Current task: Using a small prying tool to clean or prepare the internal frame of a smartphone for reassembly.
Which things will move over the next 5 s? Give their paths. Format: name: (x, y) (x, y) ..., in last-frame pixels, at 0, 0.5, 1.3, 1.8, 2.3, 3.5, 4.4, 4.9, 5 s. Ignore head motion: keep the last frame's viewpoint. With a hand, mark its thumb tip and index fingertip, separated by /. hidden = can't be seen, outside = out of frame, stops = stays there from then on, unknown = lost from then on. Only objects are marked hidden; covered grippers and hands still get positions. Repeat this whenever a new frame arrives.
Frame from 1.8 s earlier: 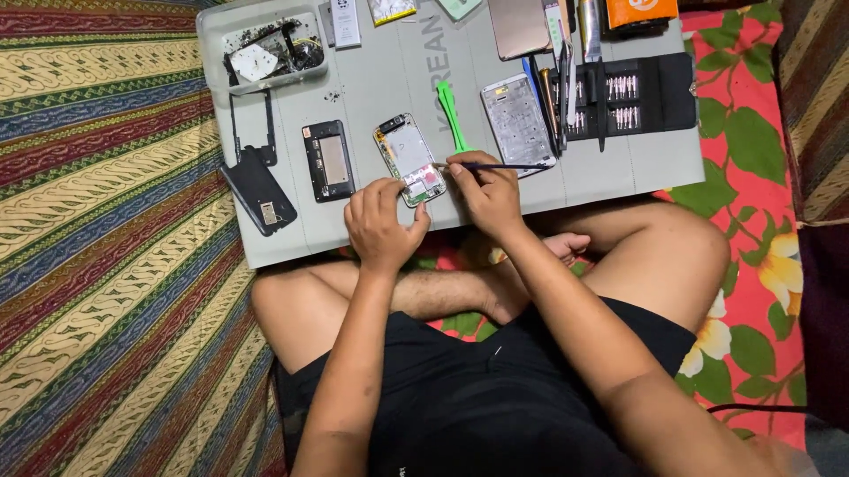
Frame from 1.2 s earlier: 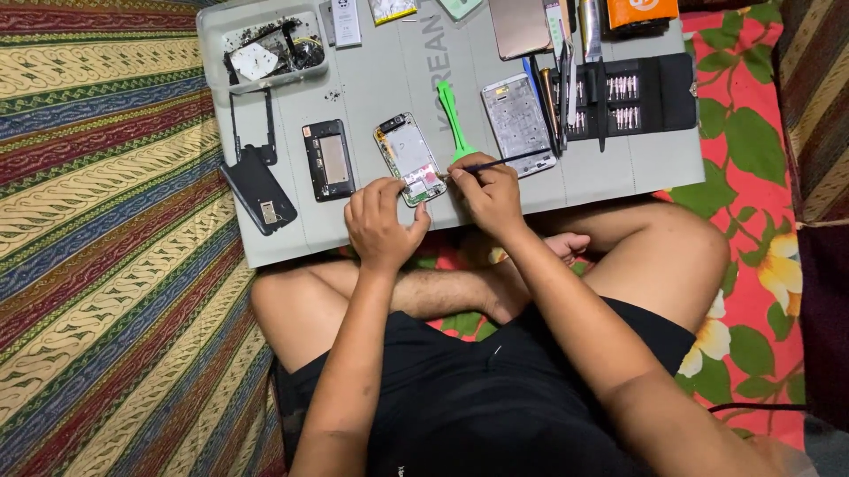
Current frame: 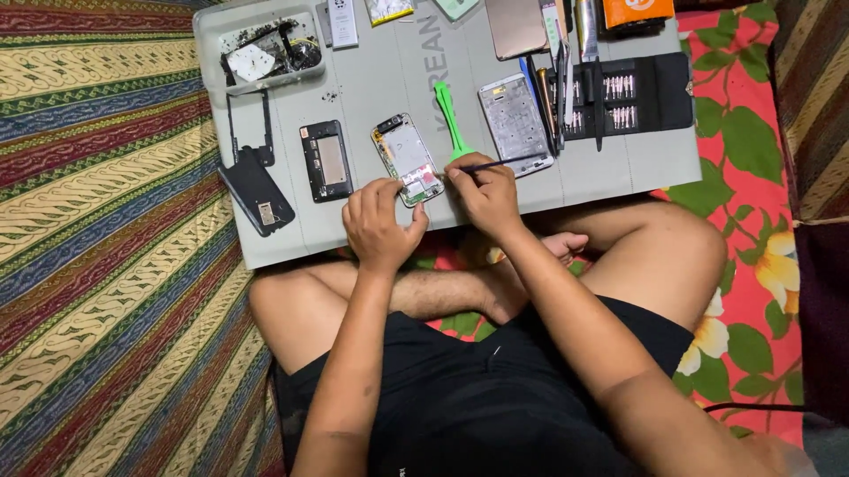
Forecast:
thin black-handled tool: (492, 164) (493, 164) (492, 161) (493, 161) (493, 164) (493, 163) (467, 184) (470, 169) (472, 171)
right hand: (454, 170)/(448, 178) (454, 170)/(447, 175) (455, 172)/(448, 176) (454, 173)/(447, 177) (453, 172)/(447, 176) (454, 176)/(448, 182) (436, 187)/(435, 188) stops

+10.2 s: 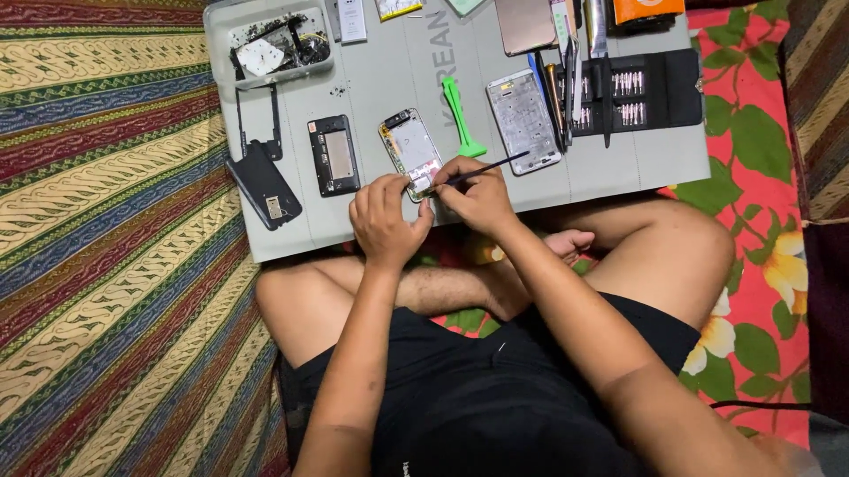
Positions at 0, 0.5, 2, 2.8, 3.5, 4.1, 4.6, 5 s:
right hand: (440, 190)/(439, 184) (440, 187)/(439, 181) (436, 175)/(439, 176) (439, 167)/(443, 177) (438, 174)/(442, 182) (436, 173)/(441, 179) (436, 179)/(442, 180) (436, 181)/(442, 180)

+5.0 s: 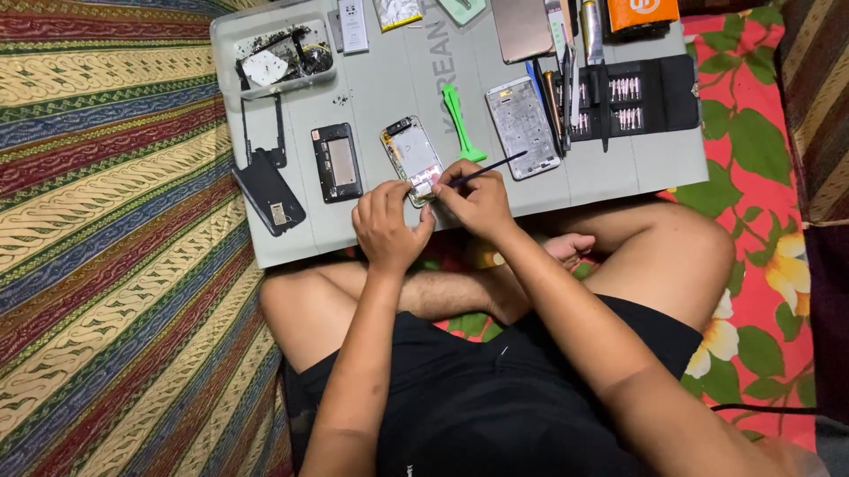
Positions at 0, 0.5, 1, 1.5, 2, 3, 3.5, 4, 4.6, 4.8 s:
thin black-handled tool: (478, 174) (479, 176) (478, 181) (481, 176) (483, 175) (450, 144) (453, 133) (464, 130) (460, 135) (458, 136)
left hand: (430, 206)/(411, 187) (429, 204)/(410, 186) (428, 205)/(409, 187) (430, 204)/(410, 187) (429, 205)/(409, 188) (428, 205)/(406, 190) (403, 186)/(389, 167) (405, 166)/(406, 161) stops
right hand: (437, 188)/(442, 187) (439, 187)/(442, 184) (437, 189)/(437, 184) (440, 188)/(442, 185) (442, 186)/(444, 185) (412, 159)/(414, 154) (415, 151)/(425, 130) (425, 148)/(436, 118) (413, 152)/(425, 159) (412, 151)/(426, 160)

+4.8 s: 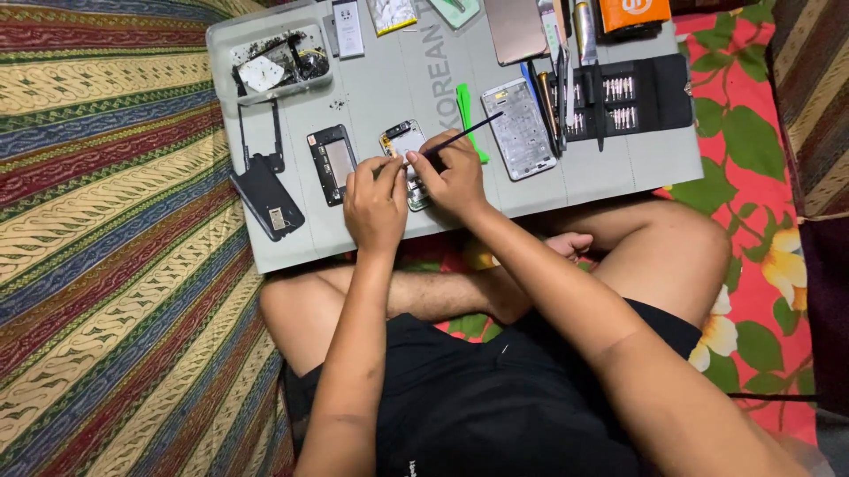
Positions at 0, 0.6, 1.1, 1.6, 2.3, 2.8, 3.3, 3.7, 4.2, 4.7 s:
thin black-handled tool: (454, 138) (461, 141) (465, 150) (467, 158) (472, 170) (467, 177) (461, 178) (464, 180) (467, 181) (473, 167)
opened white smartphone with exposed circuit board: (410, 164) (417, 168) (424, 165) (417, 169) (430, 176) stops
left hand: (402, 170)/(402, 162) (406, 172)/(406, 165) (409, 171)/(408, 167) (404, 171)/(396, 157) (405, 184)/(410, 166) (401, 186)/(413, 165) (401, 186)/(411, 166) (415, 183)/(413, 166) (416, 177)/(415, 172) (417, 176)/(415, 172)
right hand: (408, 154)/(423, 162) (415, 157)/(427, 164) (421, 159)/(434, 165) (423, 161)/(433, 166) (431, 174)/(436, 172) (428, 178)/(432, 176) (427, 178)/(429, 175) (428, 176)/(429, 175) (429, 174)/(431, 174) (437, 166)/(447, 173)

